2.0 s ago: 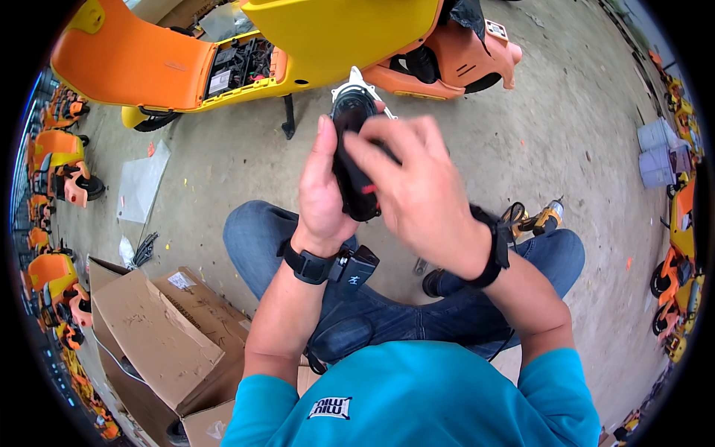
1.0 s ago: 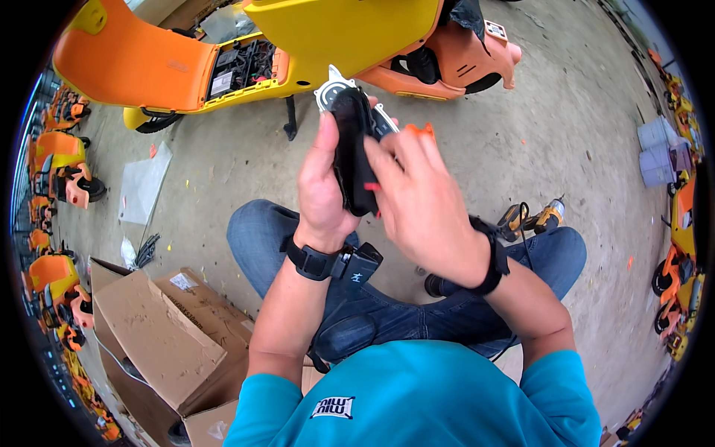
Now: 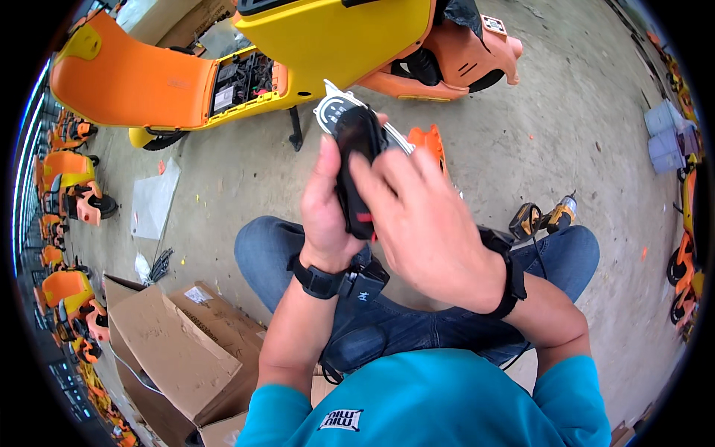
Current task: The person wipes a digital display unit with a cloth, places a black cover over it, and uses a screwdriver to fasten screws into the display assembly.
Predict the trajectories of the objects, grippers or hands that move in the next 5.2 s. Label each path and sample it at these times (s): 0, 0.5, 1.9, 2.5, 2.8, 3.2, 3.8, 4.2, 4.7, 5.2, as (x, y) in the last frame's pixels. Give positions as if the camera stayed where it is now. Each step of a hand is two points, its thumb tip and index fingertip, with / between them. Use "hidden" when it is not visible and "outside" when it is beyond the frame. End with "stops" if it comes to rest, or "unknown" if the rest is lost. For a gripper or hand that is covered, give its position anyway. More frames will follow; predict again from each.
black oval display cover: (359, 162) (337, 166) (358, 172) (358, 171) (360, 173) (369, 171) (367, 168) (366, 168) (366, 166) (359, 179)
white-framed digital display unit: (360, 121) (357, 132) (373, 134) (383, 136) (386, 139) (389, 139) (380, 136) (377, 133) (372, 128) (365, 133)
black glove with red cuff: (362, 201) (362, 249) (378, 249) (387, 238) (376, 251) (396, 227) (385, 239) (384, 236) (382, 182) (377, 237)
left hand: (310, 139)/(369, 116) (277, 143)/(346, 111) (299, 142)/(375, 120) (296, 138)/(371, 116) (298, 137)/(375, 115) (320, 140)/(386, 117) (328, 139)/(380, 118) (334, 142)/(379, 118) (319, 162)/(382, 132) (306, 170)/(374, 132)
right hand: (386, 210)/(365, 159) (386, 264)/(364, 217) (403, 266)/(375, 227) (405, 266)/(381, 228) (399, 272)/(376, 233) (409, 250)/(392, 204) (401, 253)/(385, 204) (400, 246)/(387, 195) (393, 223)/(383, 159) (390, 255)/(373, 193)

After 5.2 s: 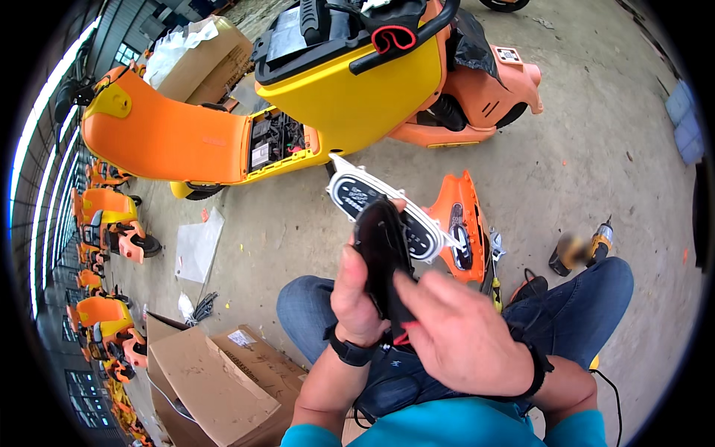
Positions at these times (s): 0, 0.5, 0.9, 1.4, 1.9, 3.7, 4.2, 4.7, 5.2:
black oval display cover: (383, 255) (395, 247) (392, 249) (386, 257) (358, 246) (359, 242) (389, 250) (394, 253) (373, 242)
white-framed digital display unit: (387, 210) (398, 206) (398, 203) (393, 208) (382, 204) (386, 205) (390, 193) (396, 199) (398, 211)
black glove with red cuff: (400, 307) (411, 272) (409, 267) (416, 307) (432, 320) (468, 302) (402, 243) (403, 241) (386, 305)
left hand: (332, 252)/(397, 204) (353, 249)/(410, 205) (345, 254)/(411, 206) (329, 256)/(400, 202) (286, 232)/(372, 181) (296, 217)/(374, 175) (339, 226)/(404, 187) (331, 230)/(404, 195) (316, 218)/(390, 186)
right hand: (414, 322)/(396, 269) (423, 293)/(412, 239) (417, 309)/(403, 251) (430, 328)/(410, 282) (445, 336)/(432, 297) (472, 295)/(475, 283) (421, 267)/(405, 222) (425, 288)/(401, 233) (417, 332)/(397, 292)

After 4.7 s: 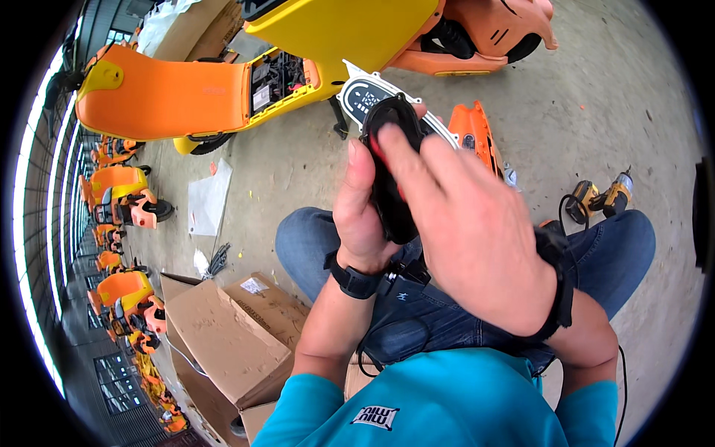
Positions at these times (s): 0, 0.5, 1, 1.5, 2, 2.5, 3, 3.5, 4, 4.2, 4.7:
black oval display cover: (390, 168) (367, 157) (370, 162) (371, 155) (380, 164) (370, 164) (348, 159) (388, 162) (374, 172) (374, 165) (367, 154)
white-framed digital display unit: (389, 106) (394, 121) (406, 119) (396, 118) (398, 118) (394, 115) (376, 118) (399, 115) (389, 112) (387, 114) (388, 126)
black glove with red cuff: (398, 151) (384, 231) (395, 181) (401, 229) (406, 244) (432, 216) (479, 216) (407, 246) (490, 266) (498, 238) (503, 173)
left hand: (316, 143)/(399, 103) (301, 133)/(384, 95) (305, 138)/(396, 97) (309, 131)/(391, 97) (311, 136)/(391, 97) (293, 146)/(387, 97) (272, 142)/(363, 86) (316, 139)/(402, 91) (284, 174)/(389, 97) (295, 156)/(378, 96) (314, 123)/(355, 88)
right hand: (427, 208)/(395, 140) (421, 264)/(396, 214) (422, 223)/(399, 158) (431, 254)/(396, 209) (432, 265)/(409, 228) (453, 235)/(433, 191) (498, 216)/(480, 199) (430, 253)/(415, 228) (513, 262)/(493, 245) (518, 215)/(507, 203) (504, 143)/(503, 138)

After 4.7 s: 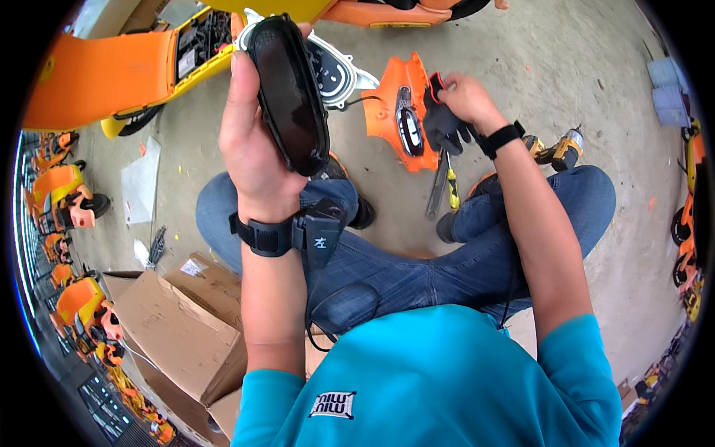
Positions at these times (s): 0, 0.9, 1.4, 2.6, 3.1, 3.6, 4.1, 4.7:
black oval display cover: (288, 95) (269, 108) (287, 108) (282, 97) outside outside hidden hidden
white-framed digital display unit: (313, 61) (298, 74) (315, 70) (295, 47) (242, 71) (250, 69) (310, 72) (335, 87)
black glove with red cuff: (444, 121) (463, 143) stops
left hand: (225, 63)/(276, 24) (204, 83)/(272, 47) (215, 85)/(282, 51) (215, 81)/(284, 28) (186, 99)/(226, 47) (222, 82)/(234, 48) (298, 63)/(294, 42) (329, 77)/(342, 67)
right hand: (444, 92)/(443, 88) (446, 91)/(449, 92) (403, 144)/(409, 140) (337, 146)/(334, 145) outside outside (442, 56)/(441, 61) (404, 116)/(406, 111)

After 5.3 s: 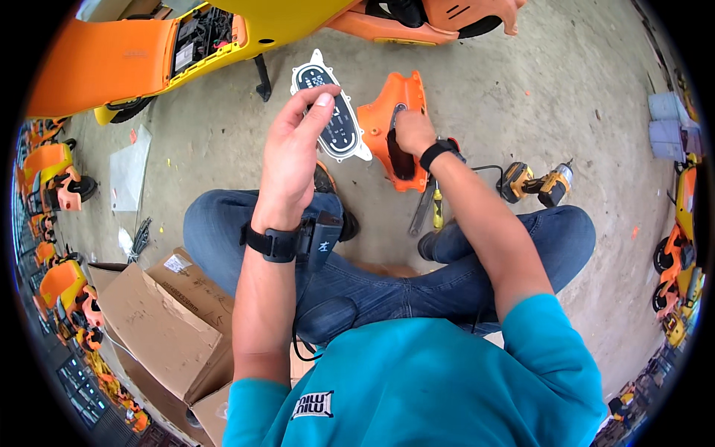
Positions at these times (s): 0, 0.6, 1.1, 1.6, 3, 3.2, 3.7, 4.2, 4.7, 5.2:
black oval display cover: (401, 153) (436, 182) (411, 163) (327, 118) (307, 176) (292, 147) (313, 168) (306, 149) (313, 143) (318, 146)
white-framed digital display unit: (330, 110) (436, 185) (432, 160) (355, 114) (316, 73) (339, 104) (315, 77) (355, 110) (354, 110) (313, 64)
black glove with red cuff: (450, 151) (450, 151) (450, 151) (447, 167) (355, 145) (350, 178) (347, 136) (325, 180) (338, 190) (337, 138)
left hand: (328, 98)/(342, 91) (345, 101)/(433, 130) (343, 113)/(418, 123) (255, 99)/(325, 76) (293, 96)/(360, 78) (265, 97)/(341, 92) (278, 100)/(349, 76) (258, 96)/(340, 85) (250, 99)/(341, 92) (282, 102)/(353, 79)
right hand: (404, 129)/(406, 129) (474, 114)/(462, 108) (468, 86)/(455, 81) (450, 158)/(461, 160) (374, 141)/(360, 104) (368, 191)/(343, 158) (356, 157)/(350, 96) (363, 226)/(337, 177) (359, 228)/(355, 206) (365, 161)/(359, 115)

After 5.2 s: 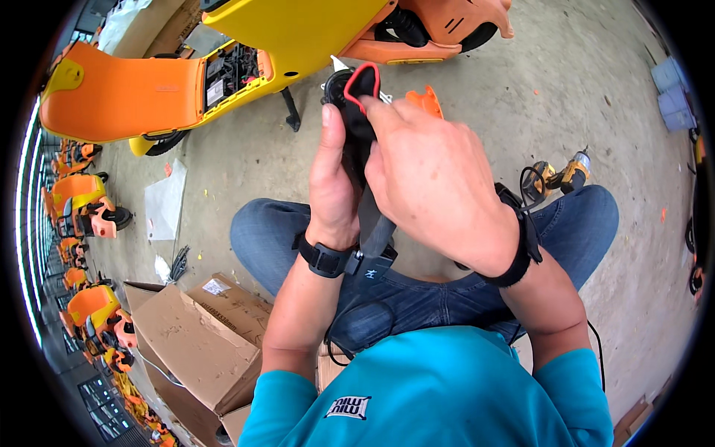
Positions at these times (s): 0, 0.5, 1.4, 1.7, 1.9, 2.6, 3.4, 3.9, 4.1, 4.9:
black oval display cover: (345, 123) (343, 133) (318, 123) (310, 121) (327, 120) (307, 129) (354, 120) (338, 121) (350, 120) (316, 127)
white-framed digital display unit: (336, 78) (326, 82) (365, 101) (352, 95) (369, 99) (353, 95) (381, 88) (378, 102) (384, 98) (359, 100)
black glove with red cuff: (363, 140) (364, 138) (406, 276) (450, 219) (388, 202) (480, 206) (382, 160) (357, 163) (373, 160) (451, 194)
left hand: (315, 108)/(370, 89) (316, 110)/(368, 94) (247, 116)/(332, 71) (236, 122)/(315, 67) (250, 124)/(335, 77) (238, 134)/(323, 77) (277, 123)/(359, 86) (272, 125)/(355, 95) (287, 120)/(361, 88) (254, 117)/(326, 77)
right hand: (387, 153)/(378, 116) (377, 142)/(354, 96) (412, 264)/(383, 245) (461, 220)/(438, 191) (407, 219)/(375, 178) (495, 219)/(470, 180) (419, 198)/(374, 127) (390, 200)/(346, 141) (402, 192)/(360, 134) (460, 178)/(452, 166)

